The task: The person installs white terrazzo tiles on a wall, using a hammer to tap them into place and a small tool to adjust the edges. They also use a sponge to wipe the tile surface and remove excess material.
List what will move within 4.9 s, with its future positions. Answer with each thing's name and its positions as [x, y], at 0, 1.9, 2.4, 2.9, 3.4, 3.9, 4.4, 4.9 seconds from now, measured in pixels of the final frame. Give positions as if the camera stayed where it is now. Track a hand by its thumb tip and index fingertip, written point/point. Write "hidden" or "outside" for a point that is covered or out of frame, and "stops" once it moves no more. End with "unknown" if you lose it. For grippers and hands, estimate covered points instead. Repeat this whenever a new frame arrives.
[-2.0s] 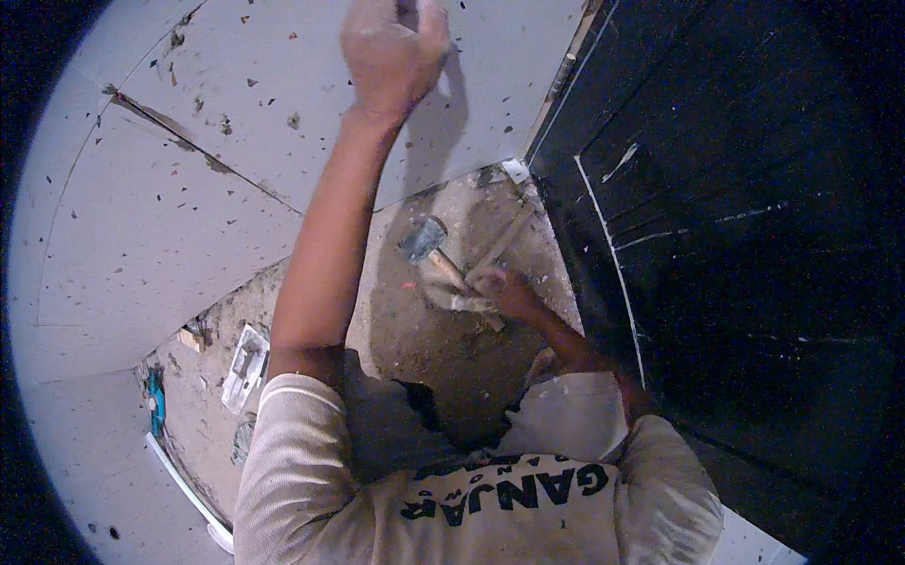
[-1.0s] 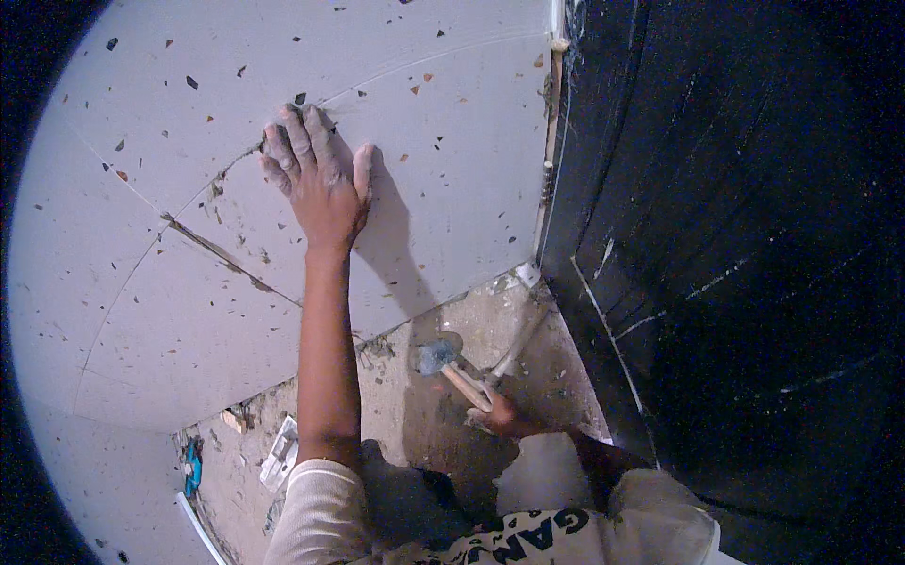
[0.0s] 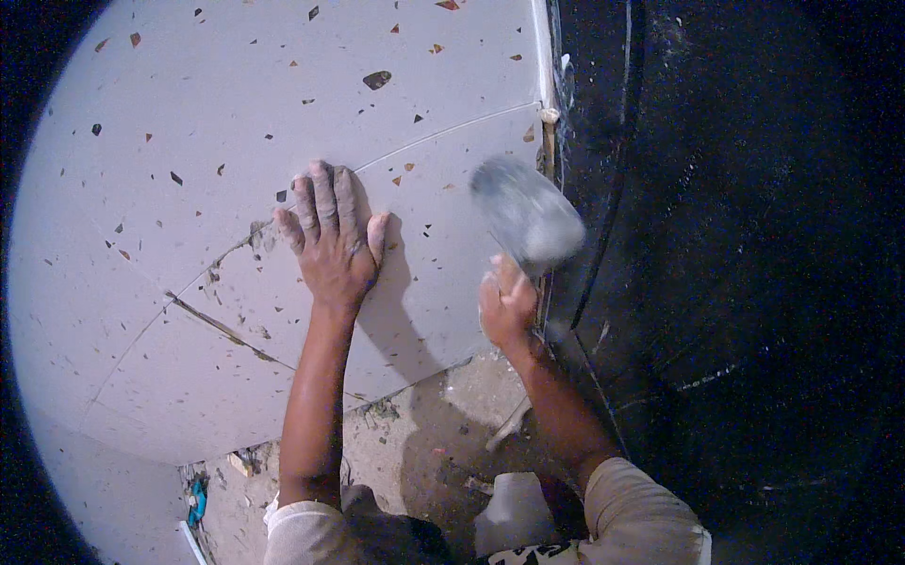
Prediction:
rubber mallet with wooden handle: [523, 237] [496, 226] [519, 209] [570, 245] [600, 287] [518, 190] [460, 345] [416, 404]
left hand: [382, 214]/[340, 170] [367, 219]/[319, 179] [359, 224]/[310, 186] unknown
right hand: [485, 280]/[493, 266] [480, 267]/[483, 260] [490, 260]/[495, 252] [525, 279]/[512, 289] [502, 264]/[506, 258] [504, 255]/[515, 260] [475, 369]/[482, 359] [436, 417]/[433, 401]

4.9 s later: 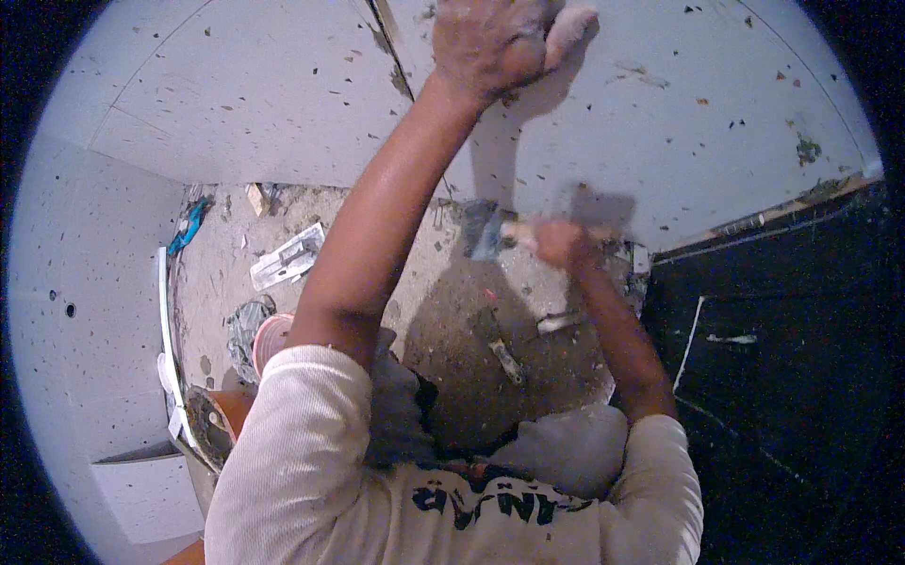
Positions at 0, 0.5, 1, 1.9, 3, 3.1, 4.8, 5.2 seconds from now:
rubber mallet with wooden handle: [506, 232] [491, 245] [533, 227] [699, 140] [760, 165] [772, 187] [598, 300] [607, 294]
left hand: [591, 7]/outside [595, 5]/outside [590, 27]/outside [575, 20]/outside [683, 52]/outside [688, 58]/outside [635, 129]/[642, 80] [636, 132]/[651, 90]
right hand: [518, 258]/[525, 240] [503, 274]/[520, 261] [546, 263]/[554, 247] [675, 160]/[675, 143] [737, 185]/[721, 183] [743, 214]/[727, 206] [587, 283]/[583, 291] [602, 280]/[595, 282]

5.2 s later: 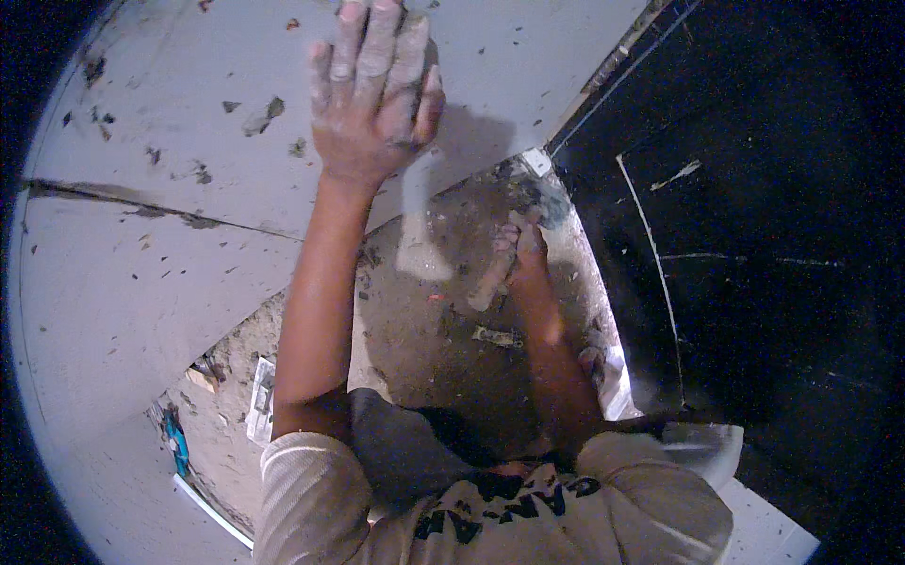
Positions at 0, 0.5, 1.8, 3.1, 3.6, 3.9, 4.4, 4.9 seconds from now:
rubber mallet with wooden handle: [529, 219] [527, 220] [537, 219] [431, 259] [485, 322] [443, 295] [433, 285] [419, 236]
left hand: [432, 74]/[412, 23] [412, 81]/[391, 32] [420, 77]/[396, 16] [343, 103]/[285, 52] [374, 120]/[338, 74] [367, 122]/[335, 75] [363, 123]/[327, 76] [369, 133]/[332, 88]
right hand: [515, 211]/[511, 217] [493, 216]/[484, 220] [516, 213]/[511, 215] [424, 286]/[430, 284] [491, 307]/[471, 306] [465, 310]/[446, 303] [453, 288]/[438, 273] [446, 256]/[449, 238]

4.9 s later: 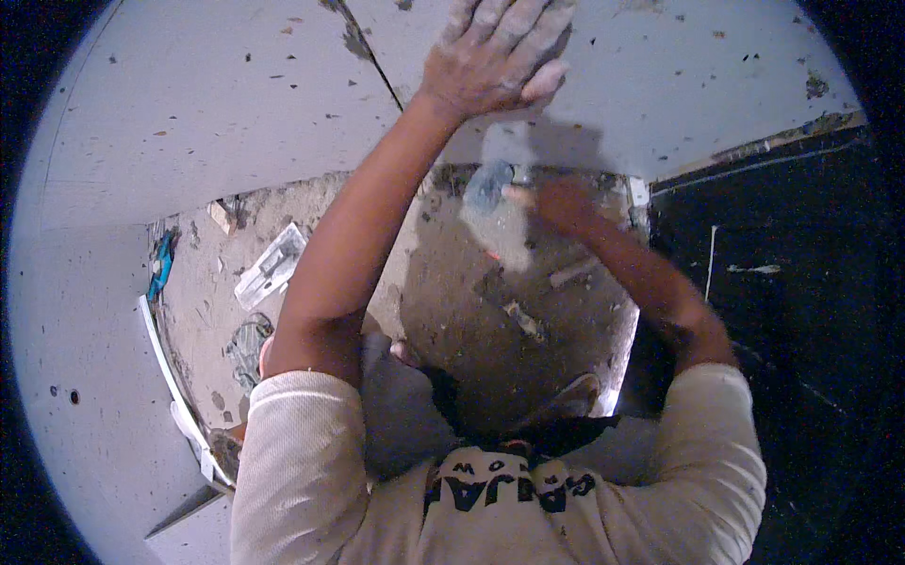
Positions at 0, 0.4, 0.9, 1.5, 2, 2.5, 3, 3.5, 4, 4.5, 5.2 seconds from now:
rubber mallet with wooden handle: [511, 192] [490, 241] [471, 210] [520, 235] [544, 257] stops
small mortar-covered putty knife: [516, 312] [516, 312] [516, 312] [516, 312] [516, 312] [516, 312] [516, 312] [516, 312] [516, 312] [516, 312] [516, 267]
left hand: [557, 73]/[555, 18] [560, 65]/[558, 10] [557, 68]/[557, 12] [551, 65]/[554, 11] [449, 190]/[455, 193] [430, 163]/[436, 162] [422, 165]/[429, 161] [415, 162]/[427, 158] [410, 146]/[412, 145] [339, 128]/[361, 108] [269, 328]/[252, 323]
right hand: [525, 222]/[535, 210] [506, 242]/[513, 234] [497, 237]/[511, 228] [547, 249]/[562, 241] [560, 269]/[577, 259] [555, 267]/[552, 260] [549, 268]/[550, 258] [543, 273]/[547, 260] [540, 274]/[542, 260] [531, 315]/[540, 304] [532, 280]/[544, 253]

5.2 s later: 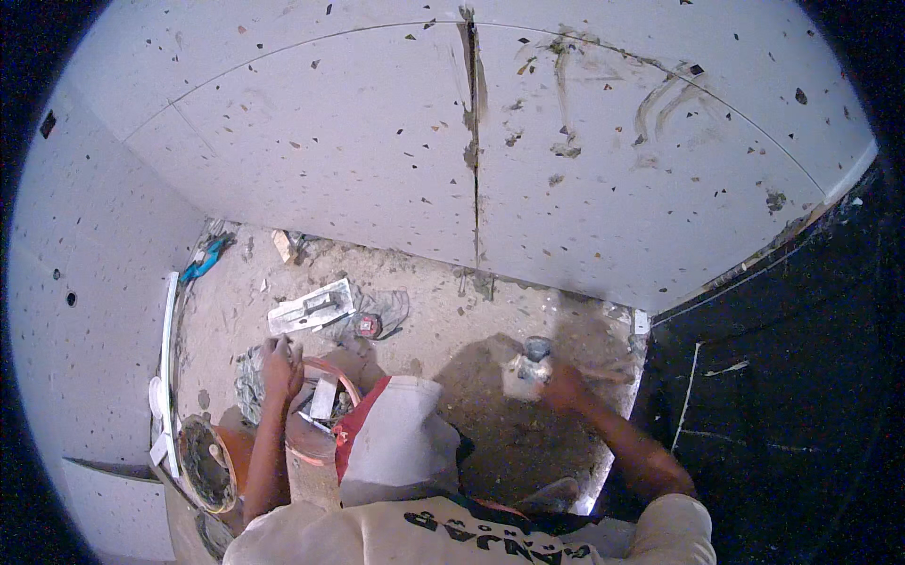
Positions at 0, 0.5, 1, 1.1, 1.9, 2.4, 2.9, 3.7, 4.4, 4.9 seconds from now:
small mortar-covered putty knife: [526, 370] [554, 310] [568, 282] [575, 278] [598, 267] [743, 294] [757, 299] [781, 272] [753, 295] [622, 302]
left hand: [301, 346]/[285, 337] [236, 397]/[214, 384] [224, 465]/[206, 482] [230, 469]/[214, 487] [253, 396]/[228, 395] [276, 339]/[249, 328] unknown
right hand: [536, 385]/[552, 366] [575, 339]/[579, 314] [590, 310]/[594, 295] [598, 308]/[602, 294] [600, 312]/[609, 292] [716, 329]/[715, 323] [736, 332]/[745, 322] [760, 307]/[780, 295] [743, 327]/[748, 319] [631, 332]/[635, 312]

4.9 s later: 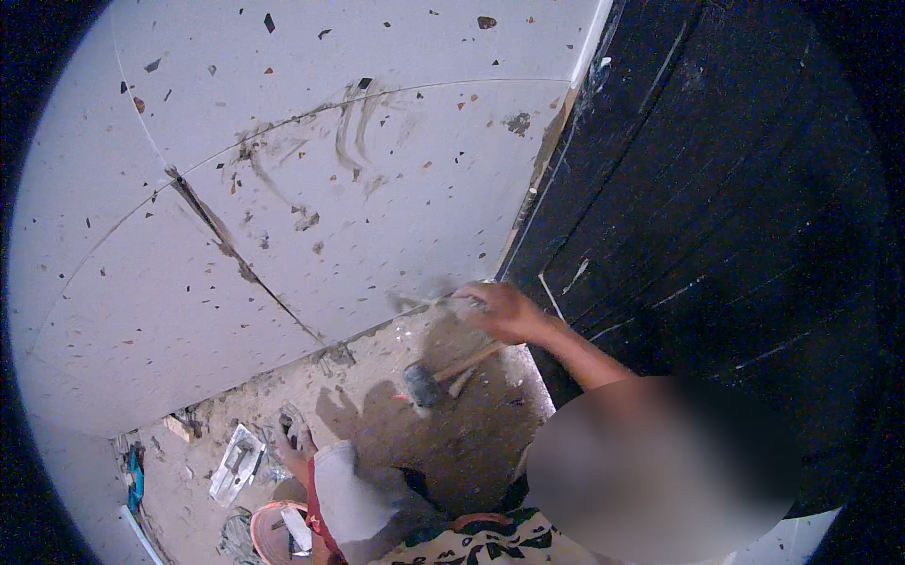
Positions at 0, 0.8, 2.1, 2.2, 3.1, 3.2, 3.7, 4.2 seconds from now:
small mortar-covered putty knife: [436, 302] [568, 180] [570, 141] [572, 142] [575, 133] [574, 131] [579, 131] [570, 180]
right hand: [467, 315]/[460, 297] [585, 213]/[594, 198] [568, 163]/[582, 154] [571, 163]/[585, 152] [566, 147]/[580, 144] [567, 145]/[581, 140] [585, 142]/[594, 136] [601, 137]/[607, 118]

